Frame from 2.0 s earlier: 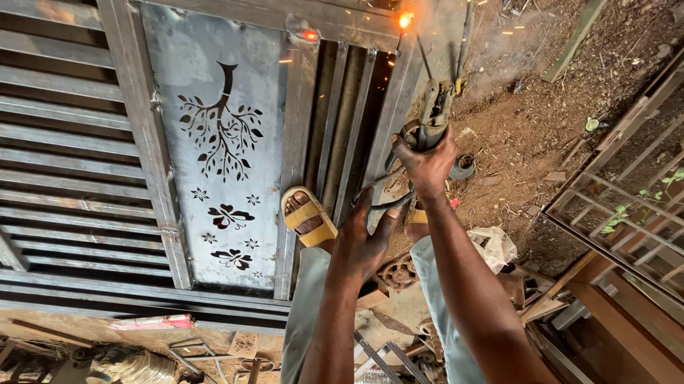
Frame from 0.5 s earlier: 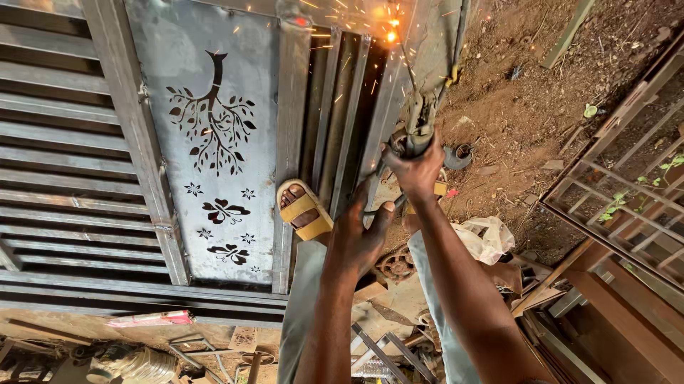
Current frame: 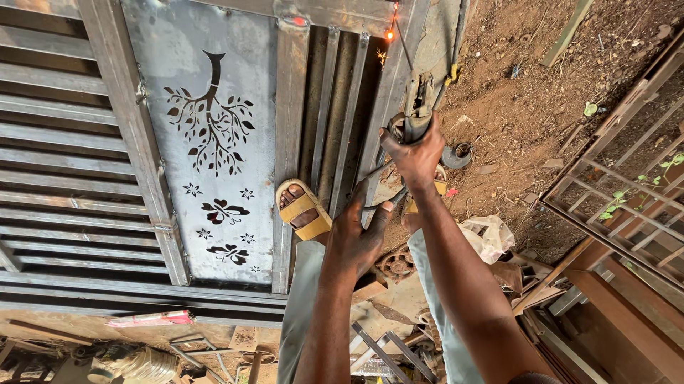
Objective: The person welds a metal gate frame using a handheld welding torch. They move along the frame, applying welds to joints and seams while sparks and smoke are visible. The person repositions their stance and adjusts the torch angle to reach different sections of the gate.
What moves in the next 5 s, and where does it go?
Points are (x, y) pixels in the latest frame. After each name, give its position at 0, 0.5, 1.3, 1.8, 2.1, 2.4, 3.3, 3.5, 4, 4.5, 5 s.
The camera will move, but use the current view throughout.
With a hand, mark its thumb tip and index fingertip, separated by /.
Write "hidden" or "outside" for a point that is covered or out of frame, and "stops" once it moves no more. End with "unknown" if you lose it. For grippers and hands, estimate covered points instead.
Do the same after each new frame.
right hand: (389, 129)/(416, 110) (385, 130)/(414, 111) (389, 127)/(422, 107) (390, 129)/(417, 110) (392, 128)/(416, 110) (388, 133)/(413, 116) (388, 136)/(418, 118) (393, 131)/(424, 112) (385, 127)/(426, 105) (389, 120)/(423, 100) (385, 115)/(417, 97)

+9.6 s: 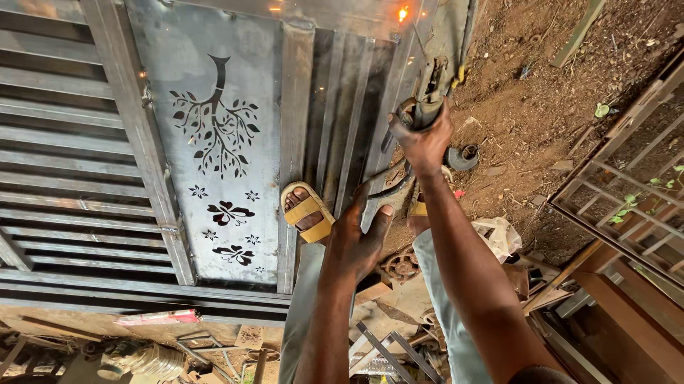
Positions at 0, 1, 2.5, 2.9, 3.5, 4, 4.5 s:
right hand: (399, 113)/(426, 94) (396, 116)/(432, 93) (395, 110)/(434, 89) (392, 117)/(432, 93) (399, 116)/(436, 92) (394, 125)/(432, 104) (390, 128)/(418, 107)

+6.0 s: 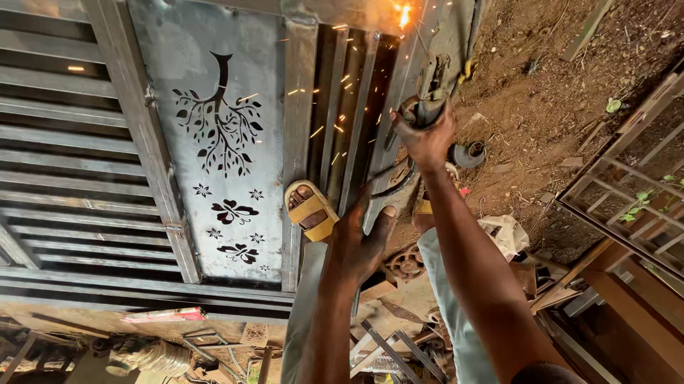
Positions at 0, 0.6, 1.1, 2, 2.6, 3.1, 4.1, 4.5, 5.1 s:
welding torch (electrode holder with rod and cable): (432, 94) (426, 100) (430, 93) (428, 95) (430, 97) (427, 92) (445, 203) (507, 230) outside
left hand: (391, 208)/(377, 175) (393, 210)/(365, 184) (392, 208)/(383, 179) (390, 206)/(378, 174) (388, 206)/(373, 178) (387, 211)/(363, 182) (356, 231)/(339, 207) (315, 277)/(302, 253) outside/(333, 382)
right hand: (399, 113)/(428, 91) (397, 120)/(429, 99) (400, 112)/(426, 91) (398, 112)/(437, 89) (396, 114)/(435, 92) (393, 110)/(422, 89) (429, 228)/(441, 206) (500, 256)/(520, 224) outside

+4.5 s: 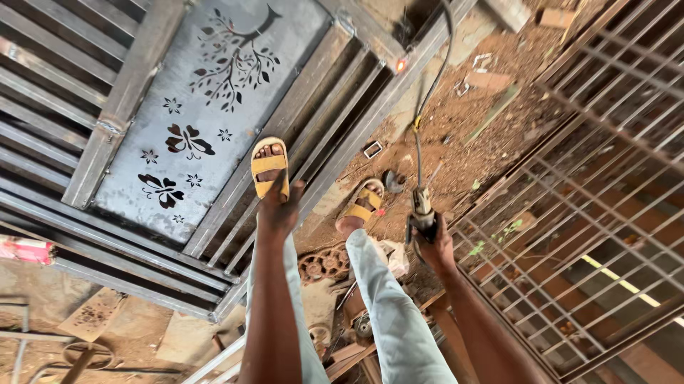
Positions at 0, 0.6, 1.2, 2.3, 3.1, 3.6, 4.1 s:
welding torch (electrode holder with rod and cable): (423, 213) (538, 222) hidden outside outside (70, 274) (149, 235)
left hand: (300, 185)/(285, 173) (238, 337)/(234, 330) outside outside outside (181, 331)/(195, 319) (153, 228)/(164, 217)
right hand: (414, 232)/(432, 211) (543, 237)/(537, 207) outside (17, 308)/outside outside (39, 263)/(52, 283) (145, 229)/(130, 237)

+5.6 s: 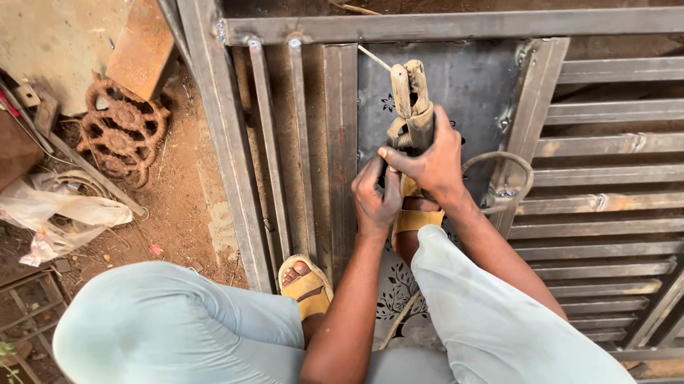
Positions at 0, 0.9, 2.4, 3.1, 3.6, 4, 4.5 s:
welding torch (electrode holder with rod and cable): (415, 107) (408, 97) (395, 83) (384, 78) (384, 78) (395, 78) (410, 79)
left hand: (390, 166)/(387, 149) (386, 153)/(380, 138) (347, 161)/(333, 172) (346, 163)/(328, 173) (349, 169)/(332, 178) (337, 176)/(320, 172) (349, 163)/(334, 176)
right hand: (384, 147)/(411, 117) (380, 135)/(404, 109) (371, 130)/(393, 94) (364, 126)/(384, 91) (364, 123)/(385, 88) (372, 122)/(392, 83) (387, 123)/(404, 89)

